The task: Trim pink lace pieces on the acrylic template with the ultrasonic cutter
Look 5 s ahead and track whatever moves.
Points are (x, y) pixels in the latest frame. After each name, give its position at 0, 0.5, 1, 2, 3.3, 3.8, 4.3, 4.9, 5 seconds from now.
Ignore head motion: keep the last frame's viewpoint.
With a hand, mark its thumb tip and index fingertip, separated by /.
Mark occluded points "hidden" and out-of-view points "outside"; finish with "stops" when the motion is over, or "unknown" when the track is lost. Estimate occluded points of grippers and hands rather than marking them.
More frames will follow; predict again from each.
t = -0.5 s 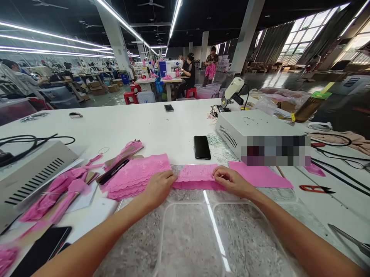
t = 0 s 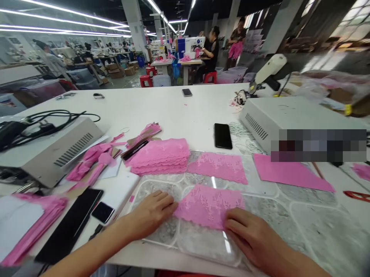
pink lace piece: (209, 206) (200, 213) (192, 207) (272, 218) (283, 219) stops
plain pink fabric piece: (289, 173) (289, 173) (289, 173) (289, 173) (282, 168) (284, 166) (273, 162) (274, 212) (275, 218)
left hand: (170, 207)/(176, 210) (160, 223)/(164, 229) (162, 220)/(166, 226) (215, 222)/(228, 221) (268, 175)/(264, 169) (273, 171)/(267, 169) (272, 162)/(264, 160) (261, 215)/(263, 222) (259, 224)/(263, 233)
right hand: (231, 226)/(226, 234) (228, 233)/(218, 231) (186, 227)/(186, 225) (321, 232)/(318, 236) (309, 179)/(300, 180) (277, 173)/(274, 170) (298, 175)/(289, 171) (335, 232)/(314, 223) (335, 237)/(315, 227)

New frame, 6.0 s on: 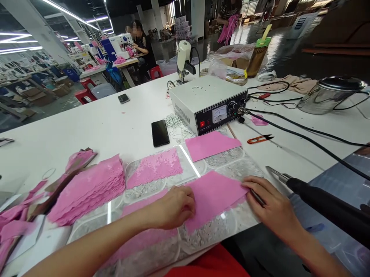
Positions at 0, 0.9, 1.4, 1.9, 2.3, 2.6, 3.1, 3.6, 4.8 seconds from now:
plain pink fabric piece: (213, 197) (199, 195) (209, 206) (210, 203) (212, 202) (212, 200) (179, 203) (140, 225) (138, 228)
left hand: (187, 212)/(190, 222) (244, 201)/(241, 187) (234, 177)/(240, 178) (234, 177)/(239, 182) (235, 177)/(240, 185) (224, 177)/(227, 182) (156, 191)/(154, 194) (110, 244)/(112, 246) (108, 244)/(108, 252)
right hand: (250, 189)/(240, 185) (255, 185)/(248, 182) (259, 186)/(252, 182) (259, 185)/(252, 187) (254, 184)/(247, 185) (254, 186)/(249, 187) (195, 217)/(191, 208) (175, 196)/(171, 196) (165, 207)/(163, 205)

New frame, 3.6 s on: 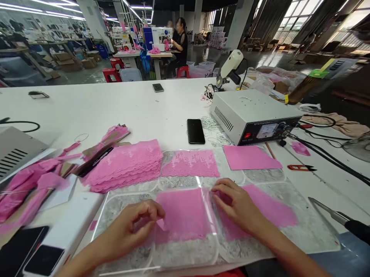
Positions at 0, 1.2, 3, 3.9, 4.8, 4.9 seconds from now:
plain pink fabric piece: (184, 214) (177, 215) (174, 213) (173, 215) (180, 196) (180, 196)
plain pink fabric piece: (265, 208) (265, 208) (265, 208) (265, 208) (265, 208) (235, 204)
left hand: (152, 223)/(155, 225) (146, 222)/(143, 230) (142, 227)/(146, 222) (142, 223)/(145, 223) unknown
right hand: (216, 195)/(211, 194) (203, 203)/(199, 200) (212, 227)/(210, 235) (210, 227)/(207, 233) (278, 220)/(271, 220) (289, 219)/(280, 217)

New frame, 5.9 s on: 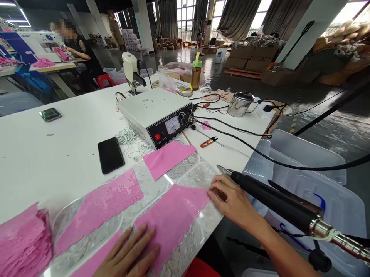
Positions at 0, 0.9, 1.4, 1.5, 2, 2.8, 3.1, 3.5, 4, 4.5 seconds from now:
plain pink fabric piece: (172, 215) (172, 217) (181, 213) stops
black handheld ultrasonic cutter: (275, 200) (275, 200) (275, 200) (275, 200) (275, 200) (307, 207) (300, 208) (295, 204) (288, 203) (243, 240)
left hand: outside/(160, 244) outside/(161, 246) (161, 243)/(177, 225) (163, 236)/(178, 219) (172, 229)/(184, 212) (179, 225)/(193, 212) (179, 226)/(193, 213) (180, 228)/(193, 213) (181, 233)/(193, 216) (162, 252)/(170, 225)
right hand: (210, 191)/(210, 193) (210, 190)/(212, 198) (212, 193)/(211, 195) (213, 193)/(212, 196) (227, 198)/(226, 200) (284, 191)/(287, 184) (280, 194)/(270, 191) (277, 198)/(266, 189) (274, 198)/(265, 191) (254, 245)/(241, 232)

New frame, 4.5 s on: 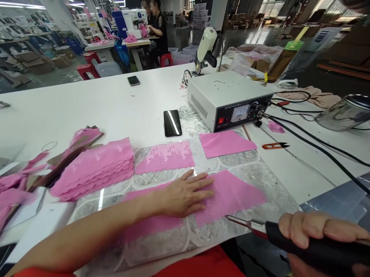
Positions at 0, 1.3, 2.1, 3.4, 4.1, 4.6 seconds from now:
black handheld ultrasonic cutter: (321, 248) (269, 251) (244, 251) hidden outside outside
left hand: (206, 209)/(214, 195) (179, 218)/(189, 211) (163, 253)/(177, 225) (92, 242)/(121, 225) (97, 247)/(121, 235) (98, 246)/(121, 237)
right hand: (348, 261)/(321, 240) (284, 268)/(265, 243) (243, 256)/(231, 237) unknown

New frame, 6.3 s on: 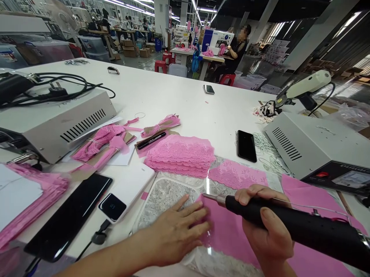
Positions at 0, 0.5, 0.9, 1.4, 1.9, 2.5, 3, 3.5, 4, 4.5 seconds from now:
black handheld ultrasonic cutter: (290, 223) (287, 223) (292, 230) (284, 229) (279, 236) (265, 240) (252, 246) (342, 243) (329, 236) (318, 231)
left hand: (203, 242)/(212, 226) (204, 243)/(212, 226) (169, 252)/(187, 240) (168, 252)/(186, 239) (166, 255)/(182, 241) (164, 257)/(181, 242) (163, 256)/(181, 242) (168, 241)/(186, 237) (199, 236)/(211, 222) (199, 238)/(212, 222)
right hand: (262, 207)/(261, 197) (257, 204)/(257, 200) (264, 213)/(261, 205) (255, 211)/(254, 204) (255, 221)/(252, 212) (245, 227)/(241, 218) (229, 234)/(225, 228) (301, 220)/(298, 212) (293, 214)/(291, 205) (284, 211)/(284, 204)

